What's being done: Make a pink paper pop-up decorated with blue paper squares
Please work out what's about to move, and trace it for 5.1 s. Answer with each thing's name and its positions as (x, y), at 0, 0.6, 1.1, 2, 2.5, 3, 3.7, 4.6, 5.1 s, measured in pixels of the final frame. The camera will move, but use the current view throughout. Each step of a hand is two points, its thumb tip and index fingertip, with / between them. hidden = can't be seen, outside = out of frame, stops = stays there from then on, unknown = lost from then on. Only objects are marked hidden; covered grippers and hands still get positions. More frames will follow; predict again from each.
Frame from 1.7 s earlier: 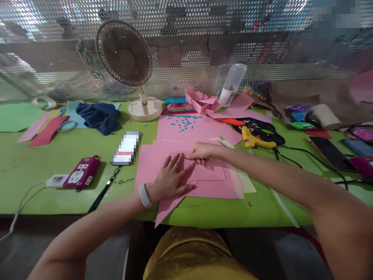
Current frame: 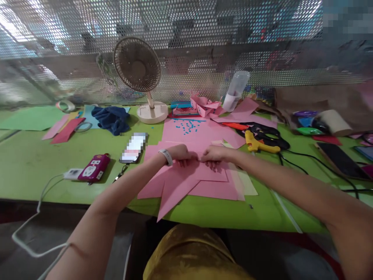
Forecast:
folded pink paper sheet: (189, 174) (189, 172) (189, 173) (189, 171) (191, 170) (197, 159) (196, 161) (182, 160) (183, 160)
left hand: (200, 159)/(189, 165) (178, 160)/(164, 164) (193, 172)/(193, 152) (196, 185)/(196, 159) (195, 184)/(198, 156) (183, 162)/(183, 143) (191, 165)/(186, 151) (175, 153)/(176, 150) (176, 155)/(177, 154)
right hand: (195, 163)/(207, 165) (195, 163)/(206, 164) (198, 162)/(207, 166) (222, 163)/(233, 165) (206, 169)/(209, 156) (215, 158)/(223, 161) (195, 197)/(196, 197) (275, 155)/(266, 144) (279, 153)/(272, 147)

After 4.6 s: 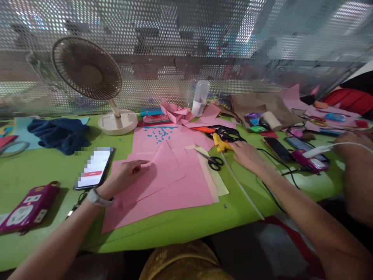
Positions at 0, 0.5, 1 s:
yellow hot glue gun: (221, 144) (226, 145) (229, 145)
right hand: (238, 154)/(230, 145) (240, 151)/(235, 147) (226, 137)/(222, 133)

